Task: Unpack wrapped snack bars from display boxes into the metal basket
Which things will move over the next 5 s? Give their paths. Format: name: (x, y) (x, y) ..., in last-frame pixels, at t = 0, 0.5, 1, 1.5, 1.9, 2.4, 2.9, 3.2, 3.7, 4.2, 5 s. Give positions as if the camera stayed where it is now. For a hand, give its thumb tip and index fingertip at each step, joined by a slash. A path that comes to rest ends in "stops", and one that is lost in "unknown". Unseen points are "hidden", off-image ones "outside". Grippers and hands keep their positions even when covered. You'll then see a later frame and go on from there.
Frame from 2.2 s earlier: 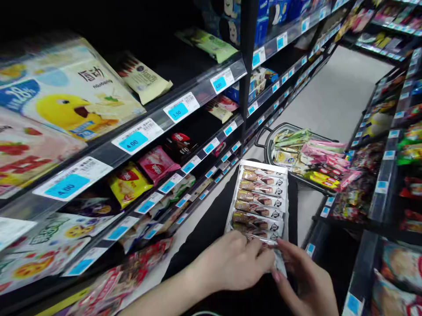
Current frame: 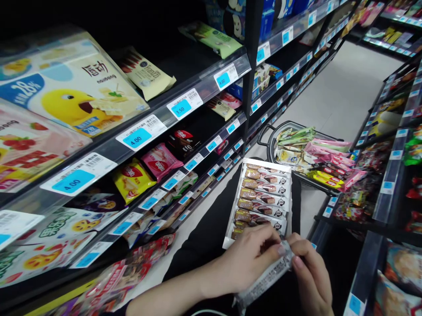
white wrapped snack bar: (264, 279) (285, 273) (295, 267) (311, 252) (304, 252) (290, 239) (329, 178) (297, 159) hidden hidden hidden
white wrapped snack bar: hidden hidden hidden hidden hidden hidden hidden hidden hidden (262, 202) (275, 216)
left hand: (284, 247)/(280, 254) (289, 271)/(289, 264) (273, 306)/(305, 269) (279, 250)/(282, 249) (271, 231)/(260, 236) (251, 212)/(243, 227) (250, 229)/(250, 232) (251, 241)/(245, 235) (259, 222)/(258, 221) (246, 202)/(249, 195) (253, 218)/(257, 211)
right hand: (295, 257)/(289, 270) (293, 254)/(296, 273) (340, 245)/(337, 261) (343, 247)/(340, 244) (342, 253)/(341, 261) (330, 243)/(328, 256) (351, 178)/(349, 188) (309, 159)/(310, 159) (295, 187)/(294, 186) (280, 205)/(280, 200) (297, 223)/(294, 211)

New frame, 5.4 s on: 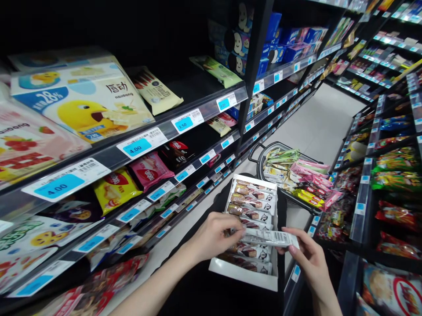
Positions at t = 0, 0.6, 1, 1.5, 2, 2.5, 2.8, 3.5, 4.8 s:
white wrapped snack bar: (265, 237) (264, 252) (267, 243) (261, 261) (266, 258) (267, 254) (265, 260) (240, 287) (282, 245)
left hand: (245, 232)/(246, 237) (243, 249)/(249, 252) (247, 238)/(253, 234) (260, 268)/(260, 250) (262, 261)/(265, 252) (259, 258)/(261, 256) (261, 256)/(256, 259) (269, 272)/(264, 264) (239, 227)/(251, 229)
right hand: (289, 244)/(284, 231) (291, 251)/(283, 243) (288, 254)/(285, 238) (269, 267)/(271, 241) (267, 267)/(275, 233) (264, 266)/(270, 232) (272, 263)/(266, 277) (265, 268)/(256, 268) (317, 268)/(308, 263)

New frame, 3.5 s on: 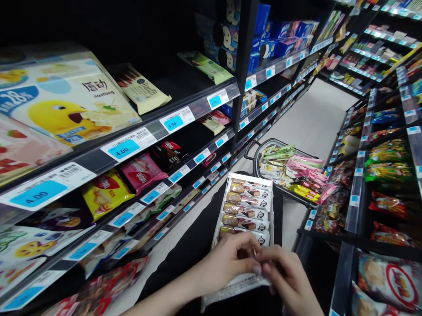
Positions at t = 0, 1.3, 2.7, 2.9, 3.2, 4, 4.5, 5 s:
white wrapped snack bar: (236, 286) (278, 242) hidden hidden hidden hidden hidden hidden
white wrapped snack bar: hidden hidden (255, 230) (262, 231) (263, 239) (269, 258) (273, 256) (279, 259)
left hand: (265, 269)/(260, 261) (233, 226)/(246, 227) (237, 235)/(247, 226) (249, 235)/(254, 221) (256, 240)/(257, 225) (252, 288)/(264, 259) (243, 267)/(262, 257) (246, 268)/(263, 262)
right hand: (261, 265)/(252, 266) (312, 262)/(303, 257) (286, 175)/(285, 177) (293, 228)/(281, 210) (283, 247)/(283, 229) (291, 261)/(292, 241) (298, 258)/(297, 242) (303, 262)/(302, 243)

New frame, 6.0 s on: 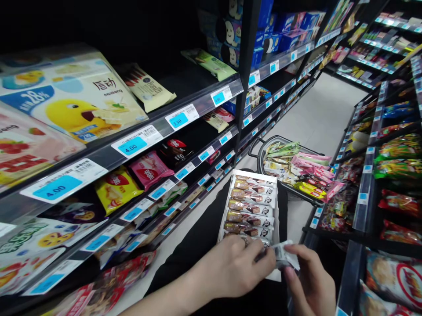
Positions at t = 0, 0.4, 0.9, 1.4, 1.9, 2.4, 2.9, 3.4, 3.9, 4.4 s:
white wrapped snack bar: (278, 256) (272, 249) (269, 260) (268, 260) (251, 295) (282, 256) (293, 259) (295, 272) (294, 261) (316, 246)
left hand: (260, 261)/(270, 254) (261, 256)/(261, 260) (260, 256)/(262, 249) (266, 255)/(258, 271) (270, 255)/(271, 262) (266, 273)/(277, 246) (258, 261)/(270, 245) (262, 271)/(274, 266) (260, 252)/(249, 268) (255, 249)/(250, 255)
right hand: (286, 262)/(286, 248) (280, 252)/(274, 256) (269, 262)/(268, 266) (274, 267)/(266, 277) (269, 260)/(274, 274) (313, 241)/(309, 261) (330, 253)/(325, 267) (334, 250)/(330, 268) (335, 252)/(332, 264) (357, 242)/(352, 252)

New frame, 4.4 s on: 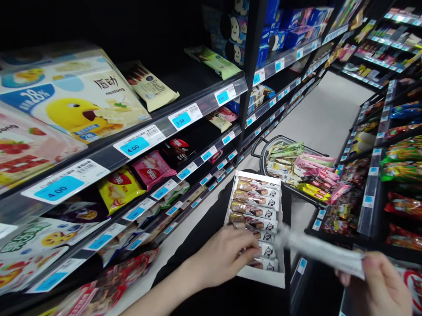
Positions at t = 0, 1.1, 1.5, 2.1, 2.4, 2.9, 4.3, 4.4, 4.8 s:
white wrapped snack bar: hidden (260, 268) (276, 247) (283, 260) (281, 255) (279, 260) (270, 291) (265, 298) (258, 296)
left hand: (259, 254)/(254, 260) (248, 273)/(249, 262) (259, 248)/(264, 242) (276, 270)/(283, 251) (272, 266)/(280, 249) (275, 266)/(275, 256) (276, 262)/(273, 275) (280, 264)/(272, 273) (285, 274)/(275, 266)
right hand: (366, 249)/(360, 260) (305, 205)/(301, 208) (307, 254)/(296, 239) (290, 271)/(290, 247) (285, 266)/(284, 253) (281, 267)/(285, 261) (299, 285)/(306, 306) (301, 280)/(305, 290) (284, 262)/(280, 258)

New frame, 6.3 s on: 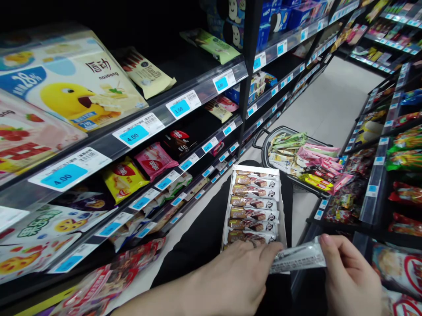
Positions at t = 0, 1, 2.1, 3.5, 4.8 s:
white wrapped snack bar: (294, 259) (301, 252) hidden hidden hidden
white wrapped snack bar: hidden hidden hidden (278, 234) (280, 243)
left hand: (262, 281)/(281, 249) (260, 258)/(283, 261) (254, 252)/(251, 253) (263, 238)/(270, 232) (267, 247)/(271, 239)
right hand: (321, 237)/(317, 252) (335, 232)/(334, 234) (319, 163)/(317, 172) (297, 242)/(295, 229) (290, 251)/(290, 269)

